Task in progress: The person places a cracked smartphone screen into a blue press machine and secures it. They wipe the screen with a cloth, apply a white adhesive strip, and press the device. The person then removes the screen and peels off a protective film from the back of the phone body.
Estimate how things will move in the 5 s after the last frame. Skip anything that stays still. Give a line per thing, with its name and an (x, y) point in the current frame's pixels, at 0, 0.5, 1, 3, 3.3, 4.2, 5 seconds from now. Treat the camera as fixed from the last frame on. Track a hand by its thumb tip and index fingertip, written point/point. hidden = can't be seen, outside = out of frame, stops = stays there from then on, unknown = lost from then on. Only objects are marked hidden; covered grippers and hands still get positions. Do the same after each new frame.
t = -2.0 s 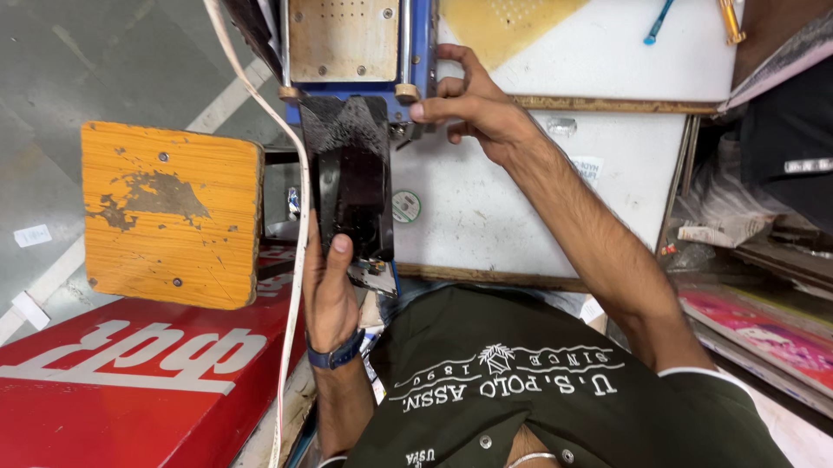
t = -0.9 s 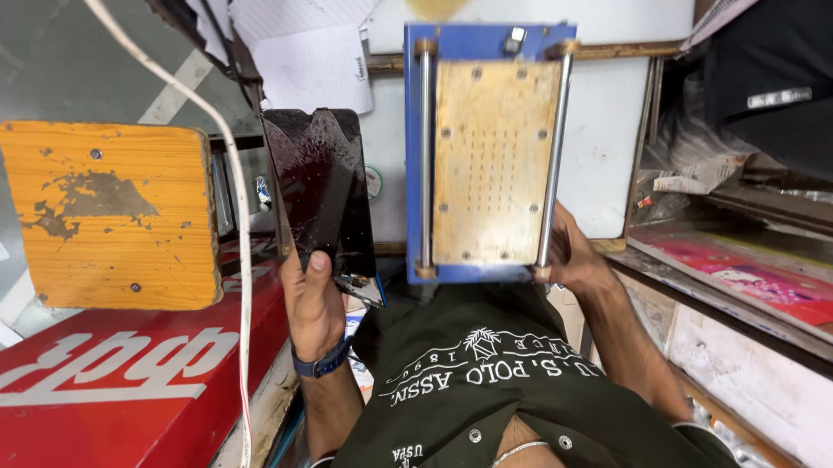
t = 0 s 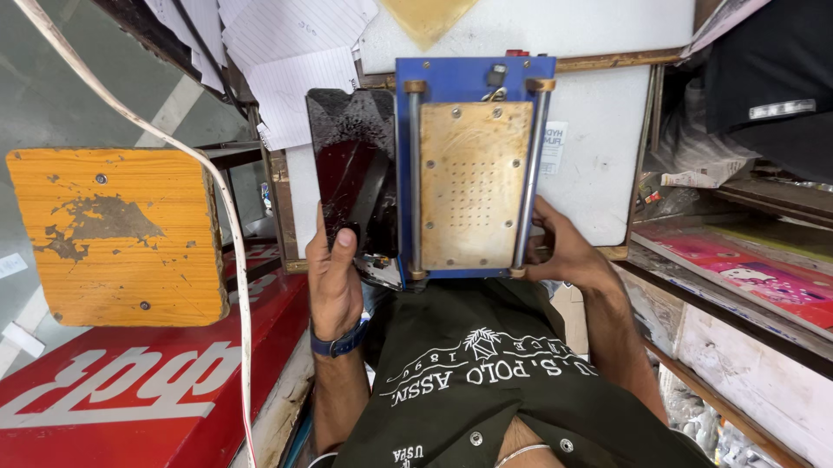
blue press machine: (472, 169) (478, 159) (478, 153) stops
cracked black phone screen: (355, 174) (387, 153) (377, 146) (352, 191) (343, 199) (329, 190) (341, 191)
blue phone body: (380, 273) (409, 251) (407, 244) (391, 291) (391, 297) (383, 289) (390, 290)
yellow perforated rubber mat: (427, 18) (427, 18) (427, 18) hidden (489, 54) (492, 147) (489, 153)
left hand: (346, 229)/(341, 185) (375, 204)/(387, 175) (372, 199)/(387, 168) (347, 257)/(358, 216) (341, 270)/(352, 227) (330, 261)/(336, 220) (339, 263)/(340, 218)
right hand: (526, 275)/(519, 192) (536, 263)/(527, 183) (537, 262)/(533, 172) unknown

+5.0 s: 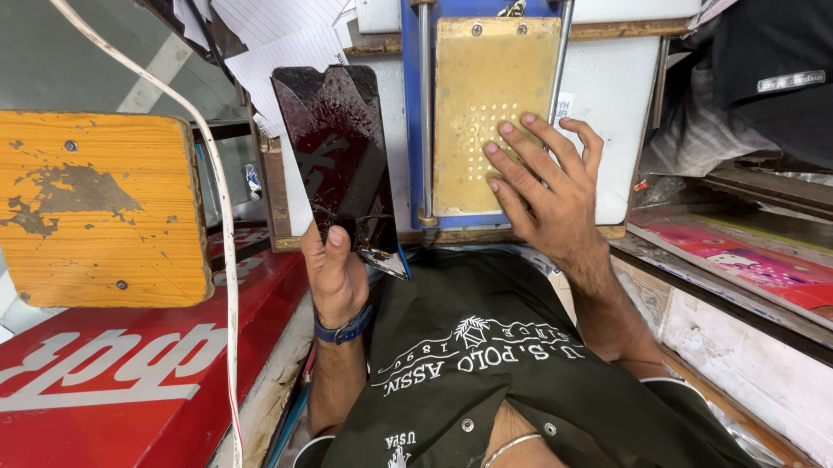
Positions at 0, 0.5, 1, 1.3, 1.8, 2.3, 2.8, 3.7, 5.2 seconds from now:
cracked black phone screen: (337, 159) (337, 158) (340, 157) (341, 156) (343, 158) (349, 158) (361, 158) (396, 167) (505, 189)
blue phone body: (388, 263) (389, 263) (391, 263) (390, 262) (392, 265) (394, 265) (399, 267) (416, 272) (478, 316)
yellow perforated rubber mat: (495, 114) (492, 115) (450, 141) stops
left hand: (336, 233)/(336, 188) (335, 232)/(342, 190) (339, 231)/(344, 191) (341, 232)/(340, 188) (342, 232)/(348, 192) (347, 233)/(346, 187) (357, 234)/(357, 182) (380, 239)/(376, 181) (476, 314)/(483, 288)
right hand: (490, 176)/(488, 147) (487, 173)/(486, 144) (487, 168)/(486, 138) (486, 169)/(485, 139) (486, 170)/(486, 138) (486, 169)/(485, 139) (503, 171)/(510, 140) (496, 172)/(505, 136) (534, 197)/(544, 192)

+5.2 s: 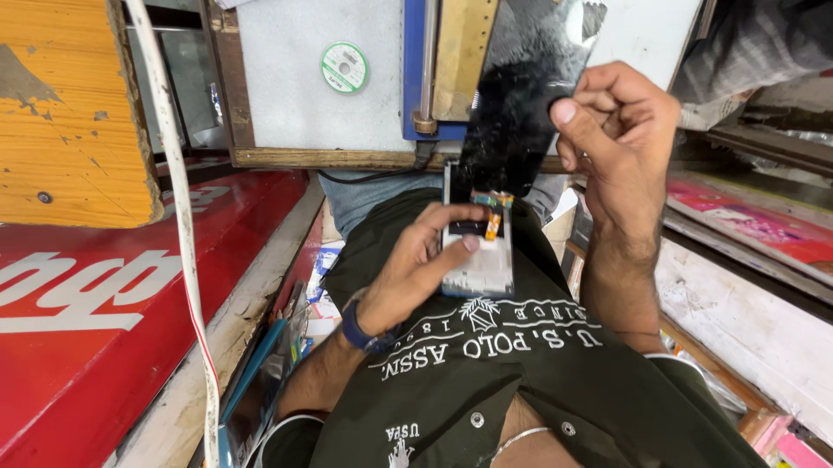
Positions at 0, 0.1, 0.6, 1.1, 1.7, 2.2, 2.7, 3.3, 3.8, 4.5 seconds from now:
cracked black phone screen: (523, 94) (522, 81) (523, 34) (519, 8) outside outside outside outside outside outside
blue phone body: (478, 247) (477, 233) (474, 213) (476, 186) (478, 184) (486, 179) (486, 182) (492, 169) stops
left hand: (476, 244)/(484, 217) (472, 229)/(483, 205) (467, 187)/(487, 188) (441, 146)/(484, 171) (444, 147)/(485, 175) (445, 144)/(490, 173) (444, 143)/(491, 178) (441, 138)/(489, 169) (441, 141)/(489, 169) (457, 155)/(493, 166)
right hand: (559, 104)/(571, 99) (557, 91)/(570, 83) (554, 55)/(566, 42) (554, 30)/(571, 12) (551, 30)/(572, 2) (551, 13)/outside (562, 7)/outside outside (541, 7)/outside (497, 68)/(509, 16)

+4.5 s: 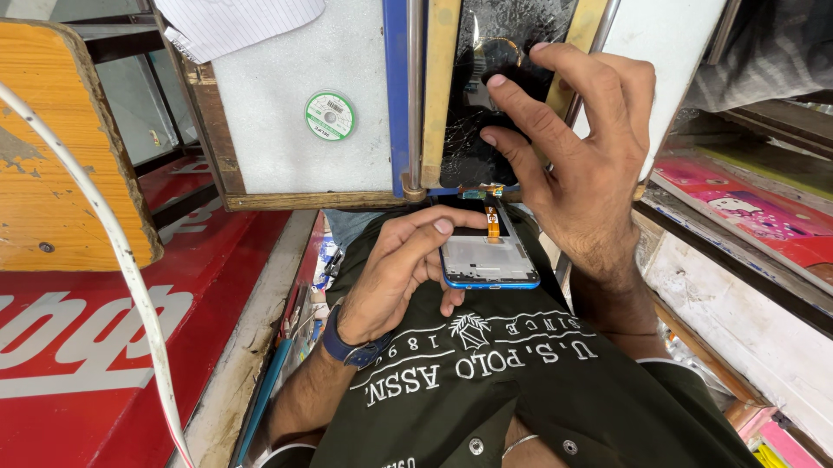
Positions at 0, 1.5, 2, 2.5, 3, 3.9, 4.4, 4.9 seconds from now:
left hand: (445, 222)/(484, 224) (447, 221)/(479, 217) (432, 218)/(456, 214) (377, 90)/(387, 51) outside outside outside outside

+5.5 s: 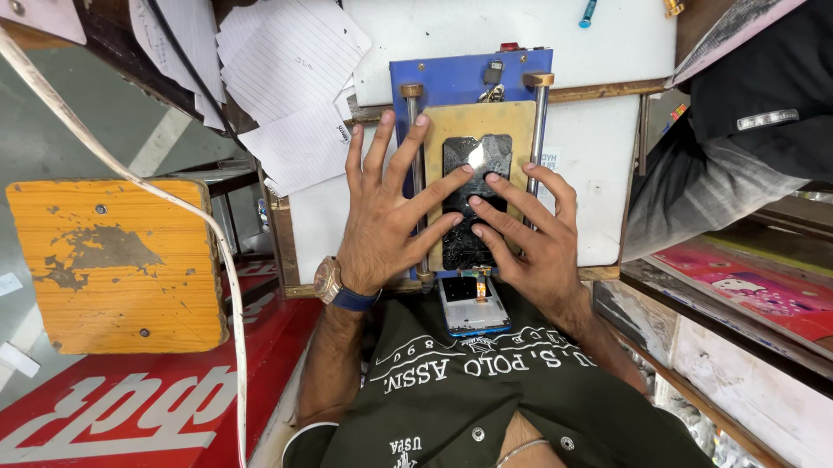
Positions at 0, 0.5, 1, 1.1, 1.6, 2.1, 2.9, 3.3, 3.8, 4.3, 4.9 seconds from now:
left hand: (462, 219)/(466, 175) (444, 215)/(381, 132) (411, 205)/(389, 132) (409, 205)/(388, 129) (410, 203)/(384, 126) (430, 291)/(431, 260) (455, 322)/(456, 314) (440, 320)/(444, 311) (426, 245)/(432, 225) (466, 242)/(483, 205) (458, 240)/(487, 212)
right hand: (478, 231)/(476, 204) (520, 216)/(560, 150) (564, 189)/(554, 126) (567, 188)/(553, 126) (561, 195)/(553, 120) (547, 267)/(544, 263) (511, 291)/(503, 279) (517, 293)/(508, 280) (497, 257)/(483, 231) (629, 24)/(619, 21) (584, 138)/(602, 135)

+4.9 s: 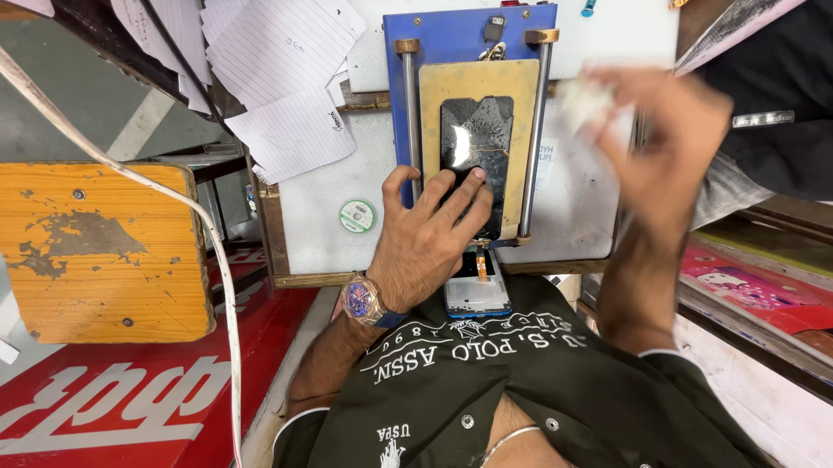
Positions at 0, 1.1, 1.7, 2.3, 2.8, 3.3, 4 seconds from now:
white cloth wad with green band: (584, 104) (472, 176) (459, 175) (471, 181) (463, 188) stops
small green wire spool: (357, 216) (357, 216) (357, 216) (357, 216) (364, 220) (465, 304) (453, 289)
left hand: (453, 217)/(482, 188) (355, 187)/(357, 172) (363, 203)/(365, 192) (446, 209)/(446, 185) (375, 231)/(352, 196) (463, 310)/(462, 289) (468, 305)/(457, 259)
right hand: (582, 110)/(600, 106) (494, 206)/(469, 184) (540, 208)/(474, 212) (522, 204)/(495, 208) (536, 192)/(502, 190) (426, 382)/(411, 240) (507, 239)/(499, 231)

